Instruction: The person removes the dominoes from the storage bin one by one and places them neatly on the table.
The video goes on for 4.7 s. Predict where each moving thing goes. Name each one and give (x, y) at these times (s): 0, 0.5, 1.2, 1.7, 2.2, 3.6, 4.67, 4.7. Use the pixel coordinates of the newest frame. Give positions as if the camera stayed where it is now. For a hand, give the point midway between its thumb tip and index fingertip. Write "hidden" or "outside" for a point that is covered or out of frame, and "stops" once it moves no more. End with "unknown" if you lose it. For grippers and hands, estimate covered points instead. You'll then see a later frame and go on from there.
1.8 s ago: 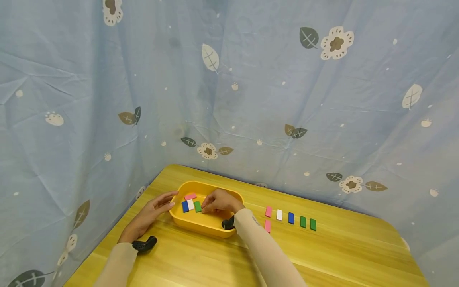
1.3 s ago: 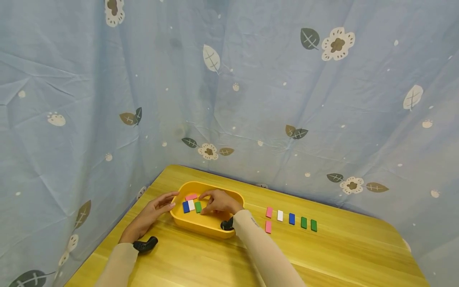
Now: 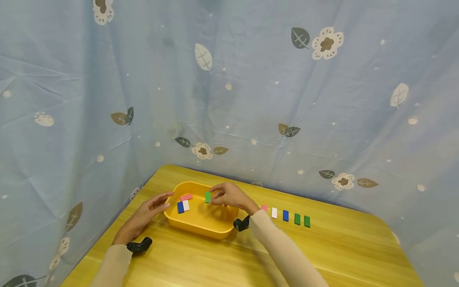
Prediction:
green domino: (208, 197) (230, 193) (250, 197) (266, 203) (276, 214) (275, 228) stops
right hand: (206, 198) (229, 194) (249, 198) (265, 204) (274, 215) (274, 229) (250, 196) (248, 195)

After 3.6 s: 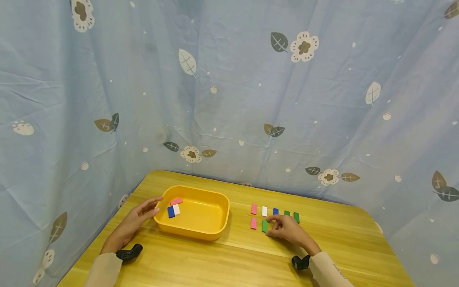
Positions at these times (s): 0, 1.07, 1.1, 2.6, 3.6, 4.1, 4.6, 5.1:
right hand: (264, 227) (238, 196) (237, 195) (179, 202) (172, 216) stops

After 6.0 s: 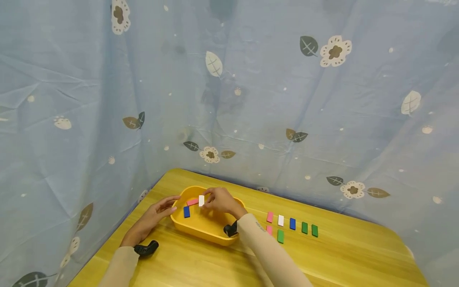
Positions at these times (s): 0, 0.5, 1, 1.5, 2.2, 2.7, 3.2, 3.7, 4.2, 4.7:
white domino: (202, 201) (215, 197) (238, 201) (256, 205) (278, 219) (287, 227) (292, 236) (295, 239) stops
right hand: (199, 202) (213, 198) (235, 202) (254, 206) (275, 219) (285, 227) (291, 238) (293, 241) (293, 242) (292, 229)

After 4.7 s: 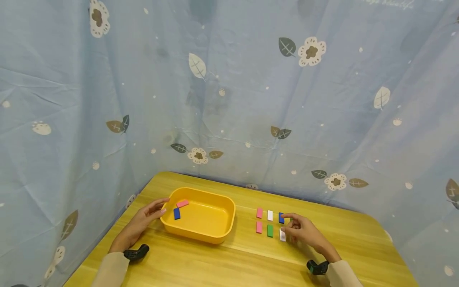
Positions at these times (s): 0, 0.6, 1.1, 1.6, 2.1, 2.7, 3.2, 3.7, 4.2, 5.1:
right hand: (280, 223) (258, 203) (237, 194) (218, 192) (203, 189) (194, 198) (189, 203) (189, 207) (187, 205) (182, 210)

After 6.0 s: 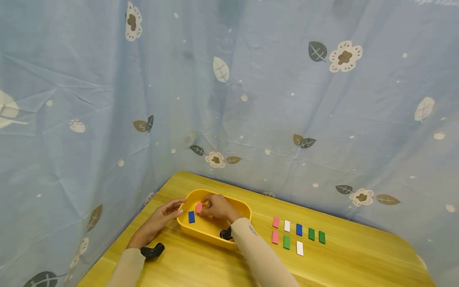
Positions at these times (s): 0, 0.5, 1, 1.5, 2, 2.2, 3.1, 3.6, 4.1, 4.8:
pink domino: (199, 208) (208, 202) (224, 202) (243, 203) (261, 208) (269, 212) (300, 235) (312, 248) (314, 251) (312, 252)
right hand: (198, 209) (206, 203) (223, 203) (241, 203) (259, 208) (267, 213) (299, 237) (311, 250) (312, 252) (308, 234)

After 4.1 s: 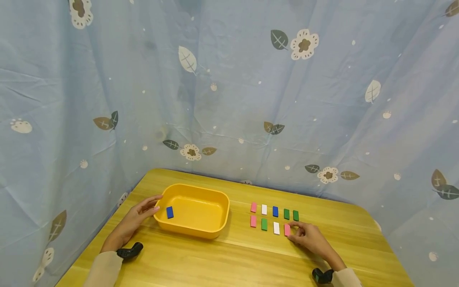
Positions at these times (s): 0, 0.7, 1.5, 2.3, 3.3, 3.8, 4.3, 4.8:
right hand: (286, 231) (282, 215) (237, 193) (197, 190) (178, 200) (170, 211) stops

